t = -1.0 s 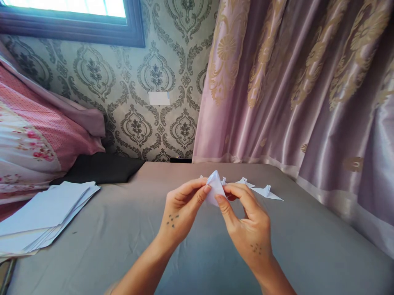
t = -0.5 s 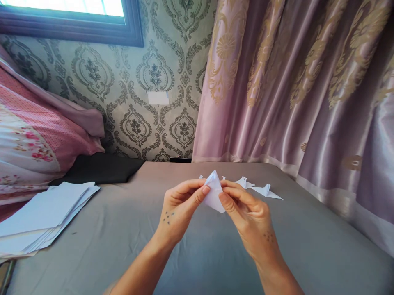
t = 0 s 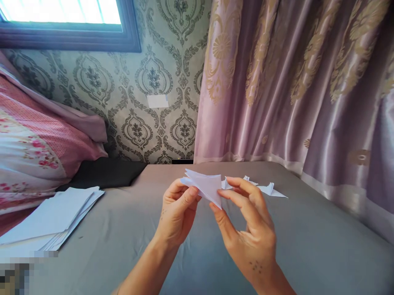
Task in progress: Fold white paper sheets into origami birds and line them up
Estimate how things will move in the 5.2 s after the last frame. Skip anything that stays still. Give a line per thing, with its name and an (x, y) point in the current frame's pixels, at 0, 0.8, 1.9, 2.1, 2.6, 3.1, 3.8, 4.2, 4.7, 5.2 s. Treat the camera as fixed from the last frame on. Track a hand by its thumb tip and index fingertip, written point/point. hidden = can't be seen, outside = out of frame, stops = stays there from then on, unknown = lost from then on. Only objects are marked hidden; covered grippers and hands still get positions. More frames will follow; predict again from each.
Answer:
partly folded white origami paper: (206, 186) (205, 188) (200, 185) (198, 185) (196, 185) (199, 185) (212, 184) (224, 179) (206, 186) (216, 194)
left hand: (197, 186)/(196, 182) (196, 187)/(194, 179) (192, 182)/(193, 179) (188, 180)/(188, 176) (186, 179)/(186, 174) (193, 180)/(192, 176) (213, 192)/(209, 178) (220, 199)/(216, 194) (202, 188)/(203, 186) (216, 206)/(205, 184)
right hand: (219, 204)/(218, 193) (221, 207)/(217, 194) (215, 206)/(210, 200) (213, 207)/(208, 200) (213, 208)/(211, 206) (213, 204)/(210, 199) (218, 193)/(215, 188) (231, 185)/(225, 181) (214, 197)/(213, 201) (228, 196)/(228, 193)

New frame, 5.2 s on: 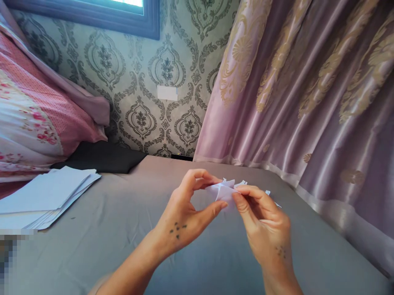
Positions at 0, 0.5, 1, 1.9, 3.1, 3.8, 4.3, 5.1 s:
partly folded white origami paper: (223, 193) (222, 193) (230, 181) (232, 178) (226, 193) (224, 199) (219, 202) (223, 211)
left hand: (224, 205)/(216, 182) (222, 195)/(227, 190) (223, 197)/(230, 193) (218, 200)/(229, 196) (223, 200)/(228, 206) (225, 198)/(238, 197) (216, 190)/(222, 192) (225, 195)/(224, 193)
right hand: (235, 196)/(234, 193) (230, 199)/(231, 194) (234, 202)/(232, 196) (236, 203)/(232, 199) (236, 207)/(237, 209) (233, 207)/(229, 205) (229, 204)/(224, 204) (227, 203)/(225, 191)

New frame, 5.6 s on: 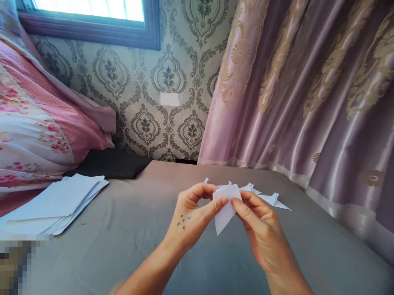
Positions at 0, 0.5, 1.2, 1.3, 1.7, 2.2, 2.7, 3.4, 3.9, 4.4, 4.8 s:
partly folded white origami paper: (225, 205) (226, 217) (215, 201) (214, 204) (224, 194) (220, 191) (225, 199) (223, 204) (226, 209) stops
left hand: (228, 198)/(223, 197) (230, 200)/(225, 209) (222, 192)/(220, 198) (219, 188)/(218, 187) (227, 199)/(222, 189) (227, 197)/(223, 202) (231, 206)/(229, 202) (226, 204)/(223, 197) (224, 211)/(228, 206) (221, 210)/(227, 207) (221, 210)/(225, 214)
right hand: (234, 199)/(226, 192) (238, 195)/(233, 212) (236, 208)/(216, 192) (234, 205)/(215, 197) (227, 200)/(219, 197) (227, 202)/(230, 191) (236, 204)/(239, 205) (241, 208)/(240, 204) (246, 212)/(232, 204) (238, 212)/(232, 212) (236, 212)/(234, 215)

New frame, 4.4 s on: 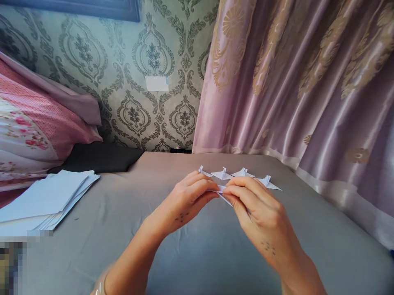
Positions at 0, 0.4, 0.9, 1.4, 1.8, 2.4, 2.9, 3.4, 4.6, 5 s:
partly folded white origami paper: (222, 193) (221, 194) (222, 196) (222, 192) (223, 193) (220, 203) (212, 207) (202, 232) stops
left hand: (214, 195)/(220, 192) (214, 195)/(218, 199) (216, 194)/(217, 198) (215, 190)/(215, 191) (218, 192)/(216, 189) (224, 188)/(219, 193) (216, 206)/(209, 214) (199, 238)/(190, 243) (195, 237)/(193, 236) (194, 232)/(194, 233)
right hand: (231, 197)/(225, 196) (229, 197)/(226, 199) (235, 190)/(237, 180) (232, 194)/(231, 193) (232, 194)/(231, 195) (220, 184)/(216, 183) (210, 200)/(210, 207) (204, 232)/(205, 237) (211, 237)/(210, 238) (210, 240)/(212, 244)

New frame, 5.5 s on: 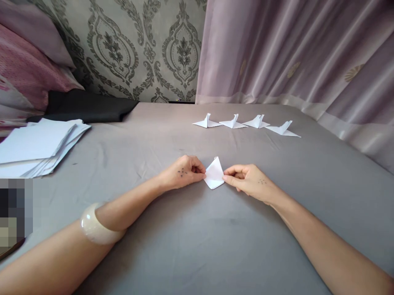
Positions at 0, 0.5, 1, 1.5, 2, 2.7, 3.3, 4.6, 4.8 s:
partly folded white origami paper: (214, 174) (214, 174) (214, 174) (214, 178) (214, 180) (223, 180) (214, 181) stops
left hand: (204, 176)/(204, 176) (205, 175)/(205, 179) (204, 175)/(204, 184) (209, 176)/(200, 185) (211, 181)/(205, 173) (211, 173)/(211, 175) (207, 190)/(208, 181) (210, 185)/(206, 181) (207, 180)/(202, 184)
right hand: (224, 177)/(223, 180) (224, 180)/(225, 185) (228, 182)/(219, 187) (220, 178)/(231, 193) (222, 180)/(228, 176) (238, 174)/(229, 174) (233, 185)/(221, 181) (227, 186)/(223, 183) (228, 188)/(224, 178)

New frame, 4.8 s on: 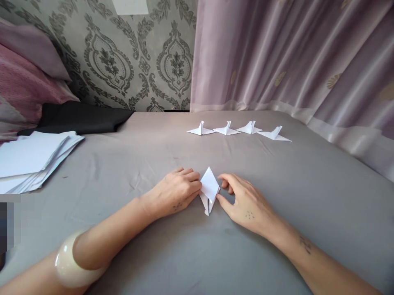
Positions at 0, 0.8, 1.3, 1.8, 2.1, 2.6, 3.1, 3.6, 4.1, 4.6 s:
left hand: (201, 189)/(196, 193) (199, 183)/(197, 190) (198, 181)/(195, 188) (200, 182)/(194, 188) (199, 182)/(201, 187) (200, 185)/(198, 187) (198, 185)/(198, 191) (198, 183)/(195, 191) (199, 184)/(195, 189) (200, 190)/(207, 193)
right hand: (222, 196)/(218, 185) (219, 185)/(219, 194) (219, 183)/(218, 191) (217, 183)/(218, 190) (218, 184)/(215, 186) (220, 186)/(209, 185) (219, 187)/(214, 191) (217, 184)/(216, 192) (217, 182)/(219, 192) (220, 186)/(211, 184)

